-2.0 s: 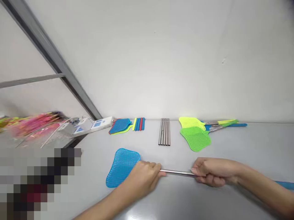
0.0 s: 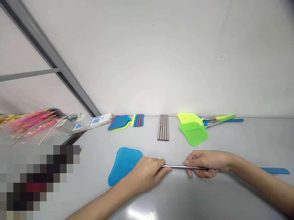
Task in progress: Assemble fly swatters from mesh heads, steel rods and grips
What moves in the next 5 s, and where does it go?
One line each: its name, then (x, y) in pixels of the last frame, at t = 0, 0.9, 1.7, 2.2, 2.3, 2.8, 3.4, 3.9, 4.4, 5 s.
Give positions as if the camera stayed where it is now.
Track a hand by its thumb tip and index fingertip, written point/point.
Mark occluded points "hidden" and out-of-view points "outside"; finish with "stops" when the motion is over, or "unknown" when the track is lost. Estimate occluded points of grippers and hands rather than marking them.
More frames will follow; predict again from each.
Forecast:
blue fly swatter with steel rod: (178, 167) (178, 165) (180, 165) (180, 172) (180, 173) (181, 177) (180, 161) (180, 160) (181, 160) (181, 156)
left hand: (169, 168)/(161, 174) (167, 167)/(161, 172) (162, 168)/(154, 172) (162, 173)/(155, 178) (163, 173)/(155, 179) (168, 180)/(160, 184) (167, 164)/(160, 169) (168, 172)/(163, 165) (168, 185)/(173, 160) (165, 171)/(169, 157)
right hand: (184, 163)/(191, 178) (185, 162)/(190, 176) (192, 166)/(200, 176) (194, 175)/(202, 180) (193, 176)/(202, 182) (194, 178)/(202, 186) (186, 160)/(191, 172) (189, 158)/(193, 169) (190, 159)/(195, 169) (190, 155)/(195, 166)

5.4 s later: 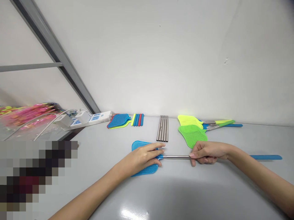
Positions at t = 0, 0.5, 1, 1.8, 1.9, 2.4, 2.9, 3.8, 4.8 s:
left hand: (160, 164)/(167, 154) (152, 155)/(157, 144) (155, 159)/(161, 147) (162, 168)/(168, 156) (161, 167)/(166, 154) (158, 174)/(165, 151) (152, 166)/(159, 146) (146, 148)/(149, 144) (154, 164)/(159, 141)

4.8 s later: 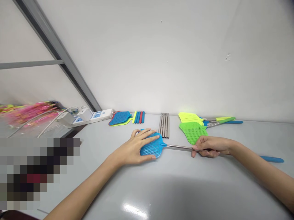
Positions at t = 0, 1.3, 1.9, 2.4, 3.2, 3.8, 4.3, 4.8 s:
left hand: (156, 159)/(160, 137) (140, 139)/(143, 131) (140, 136)/(138, 141) (140, 135)/(139, 141) (141, 133)/(142, 137) (141, 132)/(146, 126) (140, 133)/(147, 128) (140, 131)/(141, 132)

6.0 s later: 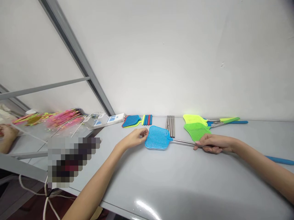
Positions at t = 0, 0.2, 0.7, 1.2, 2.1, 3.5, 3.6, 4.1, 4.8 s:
blue fly swatter with steel rod: (188, 142) (188, 143) (188, 143) (188, 142) (186, 148) (188, 149) (188, 149) (185, 160) (185, 165)
left hand: (146, 137)/(149, 138) (147, 136)/(148, 137) (145, 138)/(149, 140) (142, 141)/(145, 146) (172, 159)/(177, 141) (169, 151)/(172, 151) (172, 155)/(176, 145) (174, 163)/(167, 165) (173, 164)/(170, 170)
right hand: (197, 143)/(196, 151) (197, 143)/(196, 151) (197, 143)/(196, 151) (198, 143)/(199, 152) (194, 148)/(194, 157) (197, 149)/(199, 159) (196, 149)/(199, 158) (190, 158)/(196, 169) (187, 166)/(195, 176)

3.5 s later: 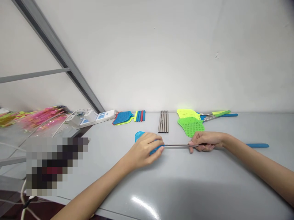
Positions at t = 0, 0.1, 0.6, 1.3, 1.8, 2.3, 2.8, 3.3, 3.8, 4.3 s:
blue fly swatter with steel rod: (181, 145) (181, 145) (178, 156) (178, 162) (178, 162) (177, 157) (178, 142) (179, 153) (179, 157) (180, 160)
left hand: (162, 149)/(165, 148) (165, 152)/(169, 142) (167, 160)/(160, 163) (166, 161)/(163, 168) (167, 163)/(166, 169) (169, 157)/(163, 163) (157, 143)/(152, 148) (160, 155)/(155, 160) (161, 159)/(156, 165) (164, 161)/(159, 167)
right hand: (190, 144)/(192, 154) (189, 144)/(192, 154) (183, 155)/(189, 165) (180, 162)/(189, 172) (178, 162)/(187, 173) (181, 160)/(184, 168) (196, 143)/(203, 150) (195, 153)/(208, 158) (191, 158)/(206, 163) (190, 162)/(204, 166)

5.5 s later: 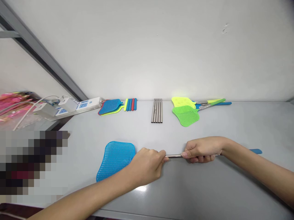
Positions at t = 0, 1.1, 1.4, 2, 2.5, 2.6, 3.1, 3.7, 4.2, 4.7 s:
blue fly swatter with steel rod: (176, 156) (170, 140) stops
left hand: (166, 159)/(160, 164) (157, 141)/(148, 145) stops
right hand: (182, 159)/(196, 161) (180, 141)/(184, 152) (179, 141)/(182, 151) (179, 140)/(182, 151) (179, 140)/(182, 150) (179, 140)/(182, 150) (179, 140)/(182, 151) (179, 140)/(181, 151) (183, 148)/(183, 151) (181, 147)/(183, 151)

